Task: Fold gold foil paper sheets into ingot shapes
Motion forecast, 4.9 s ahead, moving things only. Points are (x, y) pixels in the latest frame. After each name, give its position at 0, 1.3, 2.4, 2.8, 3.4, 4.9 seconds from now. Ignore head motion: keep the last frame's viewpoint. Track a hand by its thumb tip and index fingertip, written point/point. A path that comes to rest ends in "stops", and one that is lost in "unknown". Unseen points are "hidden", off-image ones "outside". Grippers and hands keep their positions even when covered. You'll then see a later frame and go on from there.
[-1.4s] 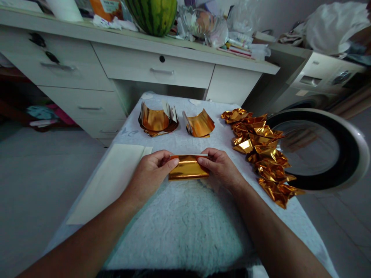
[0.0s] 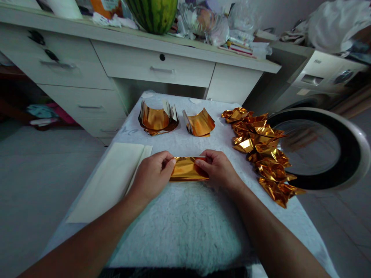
gold foil paper sheet: (188, 168) (186, 172) (181, 174) (180, 173) (188, 173) (186, 170)
left hand: (175, 161)/(175, 166) (178, 169)/(181, 170) (176, 181)/(180, 171) (171, 183)/(181, 170) (170, 184)/(180, 173) (180, 186)/(182, 177)
right hand: (194, 162)/(198, 165) (193, 166)/(193, 167) (187, 172)/(185, 174) (176, 183)/(184, 171) (194, 182)/(197, 156) (193, 181)/(192, 181)

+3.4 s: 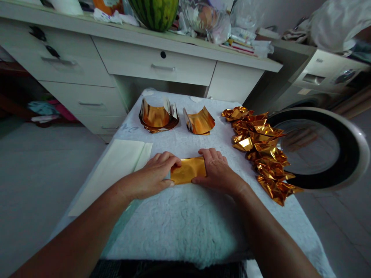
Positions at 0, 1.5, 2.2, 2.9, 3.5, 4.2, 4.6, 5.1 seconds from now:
gold foil paper sheet: (187, 171) (186, 167) (185, 163) (181, 145) (187, 164) stops
left hand: (169, 181)/(180, 170) (179, 183)/(181, 174) (180, 168)/(185, 171) (169, 154)/(174, 152) (176, 174)/(177, 178) (178, 168)/(175, 175) (176, 166)/(174, 175) (175, 168)/(171, 175)
right hand: (193, 180)/(197, 154) (192, 178)/(191, 178) (189, 170)/(188, 172) (206, 156)/(207, 140) (199, 172)/(198, 173) (200, 166)/(203, 171) stops

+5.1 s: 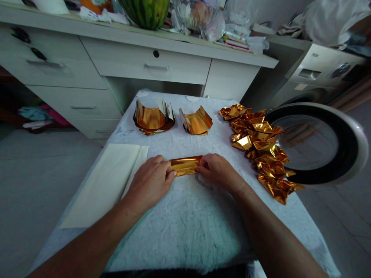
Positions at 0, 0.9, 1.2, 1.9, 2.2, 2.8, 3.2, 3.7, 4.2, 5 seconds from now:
left hand: (173, 171)/(169, 178) (170, 173)/(173, 170) (174, 174)/(182, 174) (174, 185)/(181, 182) (167, 191)/(180, 178) (167, 187)/(177, 178) (167, 188)/(177, 183) (172, 185)/(175, 189) (175, 181)/(181, 179) (180, 174)/(182, 172)
right hand: (198, 168)/(201, 172) (198, 168)/(201, 172) (198, 168)/(201, 171) (194, 168)/(190, 172) (186, 168)/(188, 168) (178, 172)/(186, 164) (186, 171)/(191, 156) (199, 169)/(203, 149) (209, 167)/(208, 149) (198, 169)/(196, 171)

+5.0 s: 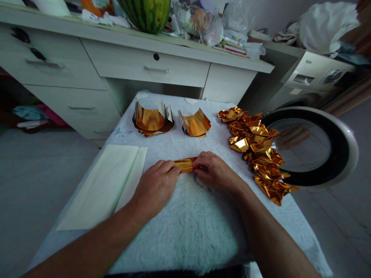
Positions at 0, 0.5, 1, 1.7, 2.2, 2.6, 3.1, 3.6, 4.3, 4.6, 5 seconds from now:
left hand: (178, 175)/(180, 174) (177, 171)/(181, 172) (177, 169)/(179, 171) (174, 163)/(177, 162) (176, 167)/(180, 165) (179, 166)/(172, 146) (174, 161)/(157, 142) (177, 162)/(169, 147) (152, 151)/(154, 144) (176, 172)/(186, 164) (185, 173)/(188, 159)
right hand: (196, 170)/(194, 172) (194, 168)/(193, 169) (197, 164)/(196, 157) (200, 157)/(204, 155) (202, 153)/(203, 159) (201, 154)/(205, 157) (203, 153)/(206, 155) (201, 154)/(202, 158) (202, 153)/(205, 159) (201, 153)/(203, 158) (195, 160)/(191, 160)

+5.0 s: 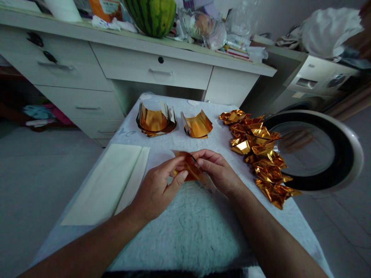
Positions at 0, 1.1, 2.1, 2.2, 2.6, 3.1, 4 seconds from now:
gold foil paper sheet: (191, 167) (181, 162) (187, 174) (188, 175) (190, 173) (189, 171) (188, 170)
left hand: (186, 173)/(190, 159) (173, 159)/(171, 149) (175, 176)/(190, 172) (176, 177)/(190, 174) (183, 181)/(189, 173) (189, 184)/(189, 173) (179, 171)/(182, 172)
right hand: (197, 161)/(193, 160) (196, 161)/(201, 164) (196, 168)/(195, 169) (201, 169)/(195, 169) (208, 181)/(194, 176) (200, 173)/(201, 178) (197, 167)/(199, 166)

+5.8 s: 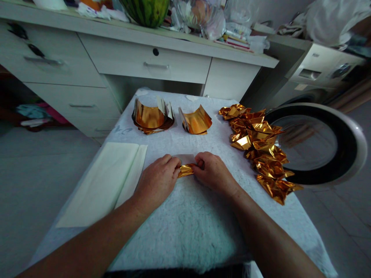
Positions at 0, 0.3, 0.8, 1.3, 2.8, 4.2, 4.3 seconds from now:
left hand: (178, 168)/(179, 170) (177, 167)/(181, 152) (177, 169)/(181, 167) (178, 168)/(181, 163) (176, 169)/(172, 170) stops
right hand: (196, 167)/(199, 169) (196, 167)/(201, 170) (198, 167)/(194, 169) (197, 167)/(195, 169) (196, 165)/(199, 170) (197, 166)/(199, 156) (197, 166)/(198, 160)

